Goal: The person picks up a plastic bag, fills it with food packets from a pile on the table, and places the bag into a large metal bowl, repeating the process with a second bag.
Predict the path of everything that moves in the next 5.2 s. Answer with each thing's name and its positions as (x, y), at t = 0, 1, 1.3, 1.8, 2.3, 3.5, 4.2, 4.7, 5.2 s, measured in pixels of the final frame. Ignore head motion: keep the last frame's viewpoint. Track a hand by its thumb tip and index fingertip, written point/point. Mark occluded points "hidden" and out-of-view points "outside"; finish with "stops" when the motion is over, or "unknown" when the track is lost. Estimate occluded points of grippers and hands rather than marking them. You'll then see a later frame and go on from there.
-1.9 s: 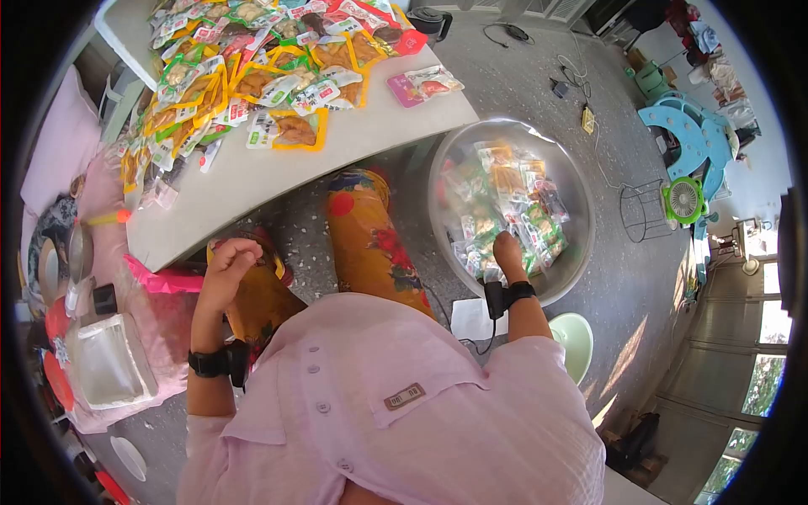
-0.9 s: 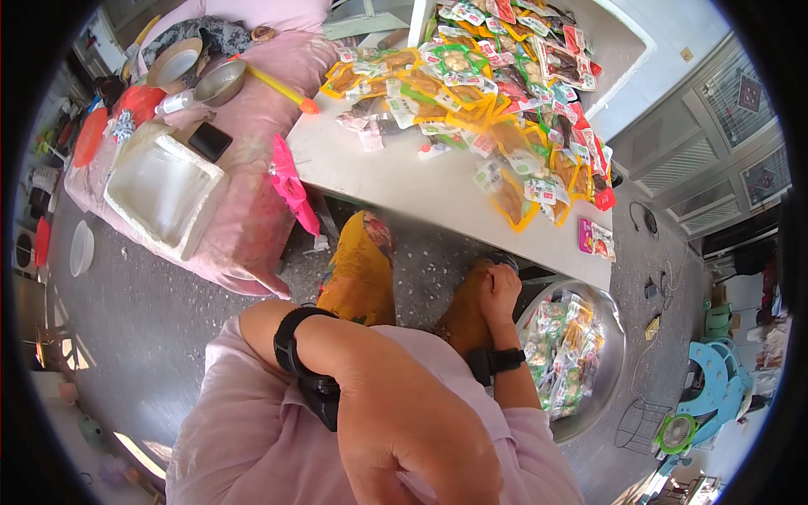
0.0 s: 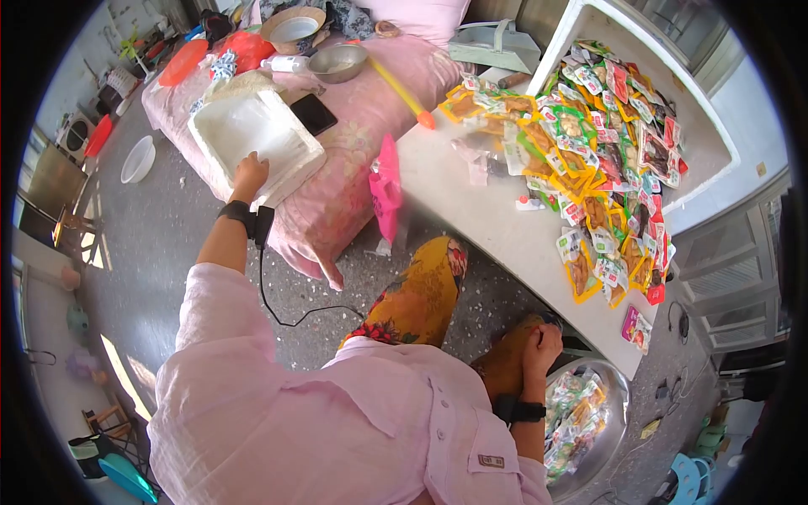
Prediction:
clear zip bag: (259, 141) (458, 191) (473, 225) (501, 210) (496, 210) (501, 224) (503, 228) (502, 229) (496, 224)
yellow food packet: (577, 265) (577, 265) (577, 265) (577, 265) hidden (559, 296) (542, 281) (499, 226) (495, 224)
left hand: (262, 158)/(254, 153) (464, 247)/(463, 247) (478, 258)/(475, 259) (495, 244)/(493, 242) (504, 250)/(499, 247) (521, 261)/(515, 257) (524, 270)/(521, 266) (522, 269)/(518, 266) (514, 266)/(511, 262)
right hand: (538, 331)/(541, 327) (513, 272)/(517, 263) (500, 248)/(500, 244) (546, 255)/(563, 244) (572, 261)/(576, 255) (569, 307)/(575, 296) (560, 299)/(555, 300) (525, 264)/(520, 268) (569, 262)/(572, 259)

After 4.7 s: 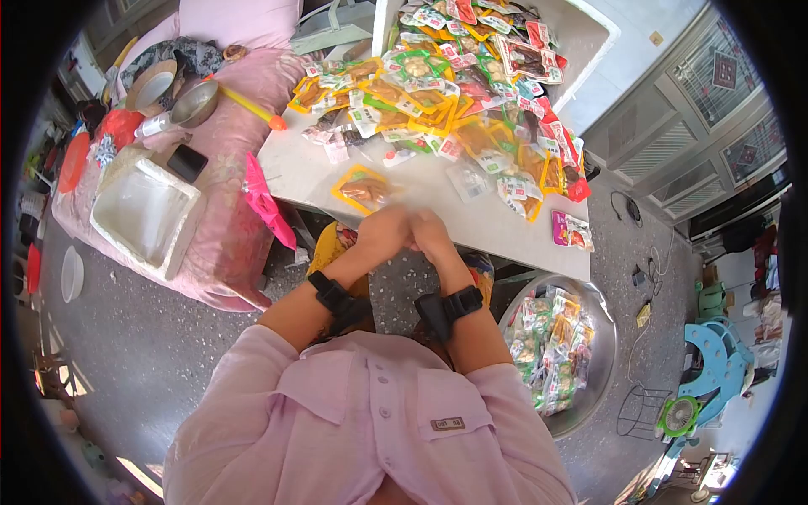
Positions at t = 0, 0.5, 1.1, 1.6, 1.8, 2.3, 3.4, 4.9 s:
white and magenta food packet: (470, 183) (470, 178) (516, 201) (576, 253) (573, 265) (568, 249) (564, 238) (564, 238)
pink food packet: (572, 231) (572, 231) (572, 231) (572, 231) (572, 231) (568, 213) stops
yellow food packet: (482, 145) (482, 145) (482, 145) (482, 145) (482, 145) (482, 145) (464, 186) (389, 198)
right hand: (408, 216)/(406, 221) (462, 195)/(465, 191) (551, 210)/(548, 205) (601, 264)/(595, 260) (594, 277)/(589, 277) (587, 266)/(589, 265) (504, 200)/(501, 191) (422, 239)/(418, 225)

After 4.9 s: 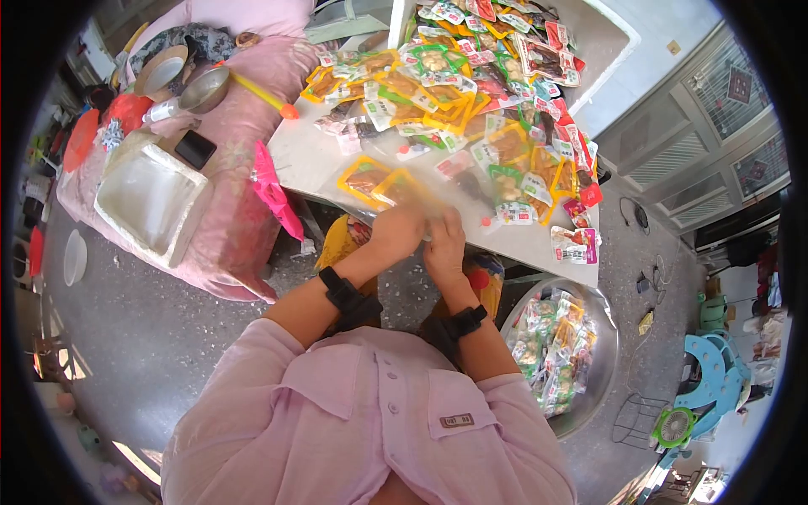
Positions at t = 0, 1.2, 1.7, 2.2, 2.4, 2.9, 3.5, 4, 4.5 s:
yellow food packet: (407, 196) (373, 173) (377, 174) (378, 174) (377, 174) (372, 173) (374, 174) (368, 174) (362, 173)
yellow food packet: (544, 177) (544, 177) (544, 177) (551, 195) (568, 189) (447, 234) (428, 237) (412, 230) (396, 213)
left hand: (421, 220)/(421, 216) (410, 213)/(408, 211) (408, 216)/(404, 216) (407, 217)/(403, 217) (409, 217)/(407, 215) (411, 208)/(407, 207) (413, 225)/(410, 218) (410, 231)/(411, 222) (405, 231)/(404, 228)
right hand: (433, 237)/(430, 222) (421, 203)/(416, 200) (550, 214)/(558, 211) (562, 201)/(565, 198) (577, 203)/(578, 202) (465, 222)/(461, 218) (438, 218)/(433, 216) (416, 224)/(410, 216) (421, 222)/(416, 215)

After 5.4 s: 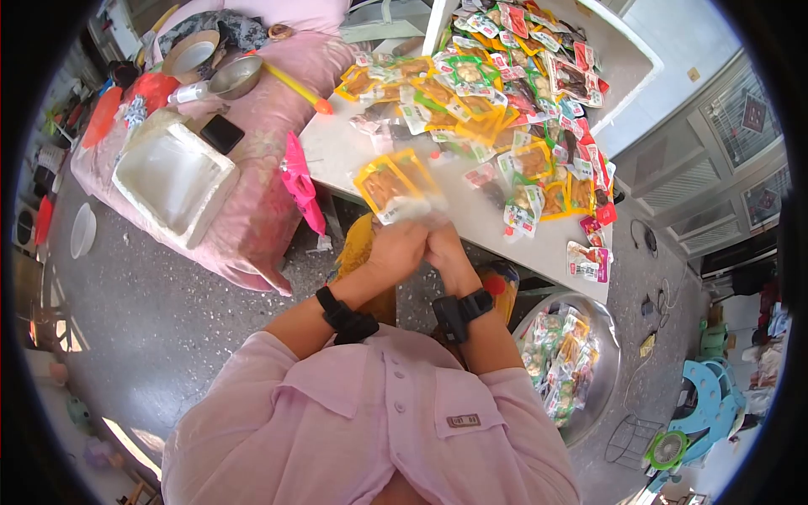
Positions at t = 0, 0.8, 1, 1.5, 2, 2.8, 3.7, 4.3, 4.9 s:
clear zip bag: (399, 189) (425, 244) (426, 299) (529, 322) (540, 370) (548, 356) hidden hidden hidden
yellow food packet: (389, 192) (424, 253) (434, 311) (531, 332) (538, 370) hidden hidden hidden hidden
left hand: (423, 242)/(425, 234) (406, 221)/(416, 215) (427, 261)/(435, 259) (429, 260)/(434, 257) (406, 258)/(408, 254) (403, 249)/(405, 247) (182, 196)/(176, 191) (183, 191)/(179, 190) (177, 173)/(176, 176)
right hand: (418, 212)/(414, 210) (496, 249)/(522, 227) (458, 300)/(470, 275) (567, 331)/(567, 327) (557, 368)/(555, 369) (579, 316)/(578, 315) (496, 292)/(499, 286) stops

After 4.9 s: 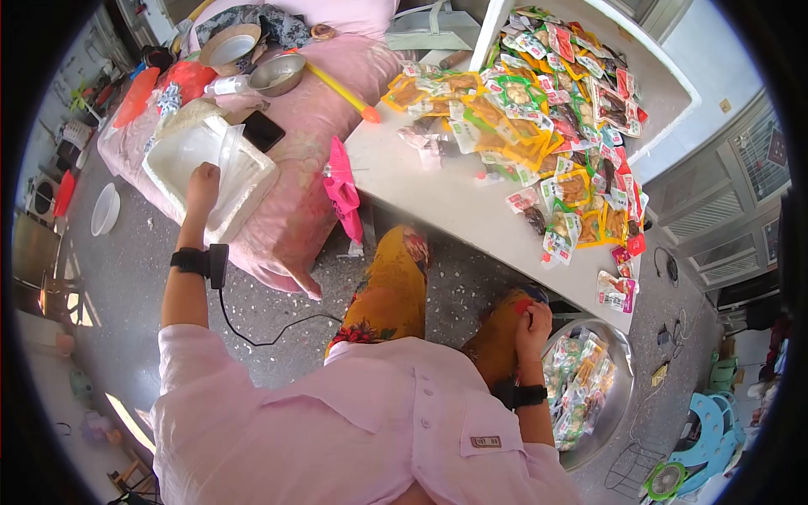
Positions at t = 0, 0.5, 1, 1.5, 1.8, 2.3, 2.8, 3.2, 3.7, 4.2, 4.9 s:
clear zip bag: (217, 162) (366, 224) (419, 256) (414, 259) (412, 257) (413, 255) (425, 259) (435, 154) (430, 178) (436, 180) (443, 191)
green food packet: (562, 236) (562, 236) (562, 236) (562, 236) (562, 236) (562, 236) (562, 236) (562, 236) (565, 231) (568, 239) (498, 247)
left hand: (215, 168)/(213, 170) (371, 230)/(368, 234) (436, 292)/(430, 278) (438, 289)/(431, 285) (439, 288)/(435, 286) (431, 286)/(433, 286) (423, 277)/(428, 262) (439, 201)/(452, 186) (460, 224)/(460, 221) (460, 224)/(460, 223) (468, 222)/(465, 221)
right hand: (527, 314)/(530, 308) (458, 270)/(455, 266) (441, 272)/(437, 277) (442, 278)/(436, 283) (445, 277)/(439, 284) (445, 280)/(440, 286) (446, 274)/(446, 275) (540, 240)/(553, 232) (552, 247)/(580, 243) (578, 252)/(587, 245) (520, 247)/(525, 235)

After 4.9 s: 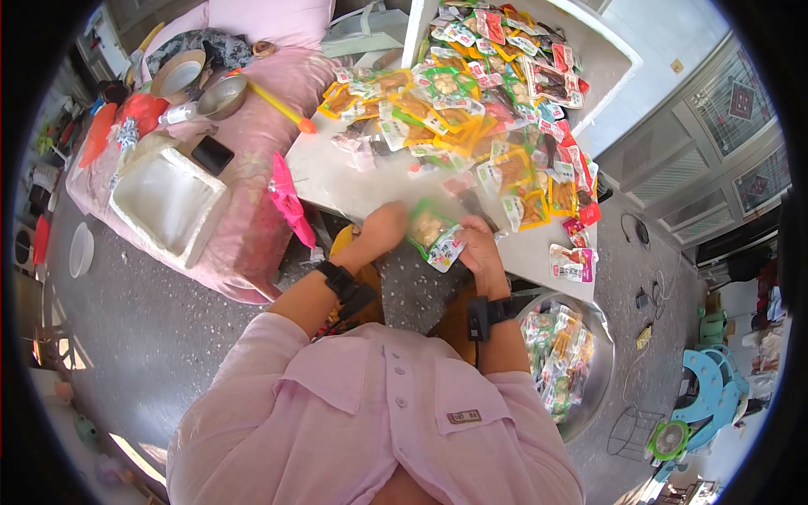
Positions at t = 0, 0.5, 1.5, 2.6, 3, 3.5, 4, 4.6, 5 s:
green food packet: (436, 235) (399, 207) (375, 185) (379, 185) (376, 187) (373, 189) (367, 193) (354, 195) (354, 189)
green food packet: (448, 85) (448, 85) (448, 85) (451, 96) (457, 228) (434, 234) (384, 206) (373, 191) (373, 185)
left hand: (403, 216)/(401, 214) (406, 220)/(404, 219) (405, 221)/(402, 221) (406, 222)/(403, 221) (407, 213)/(408, 209) (411, 215)/(407, 212) (421, 221)/(417, 220) (414, 217)/(412, 216) (409, 220)/(407, 219)
right hand: (456, 232)/(459, 220) (423, 228)/(426, 219) (467, 149)/(466, 150) (487, 95)/(487, 94) (492, 229)/(492, 229) (461, 227)/(458, 224) (422, 212)/(413, 211) (417, 209)/(411, 205) (474, 204)/(472, 202)

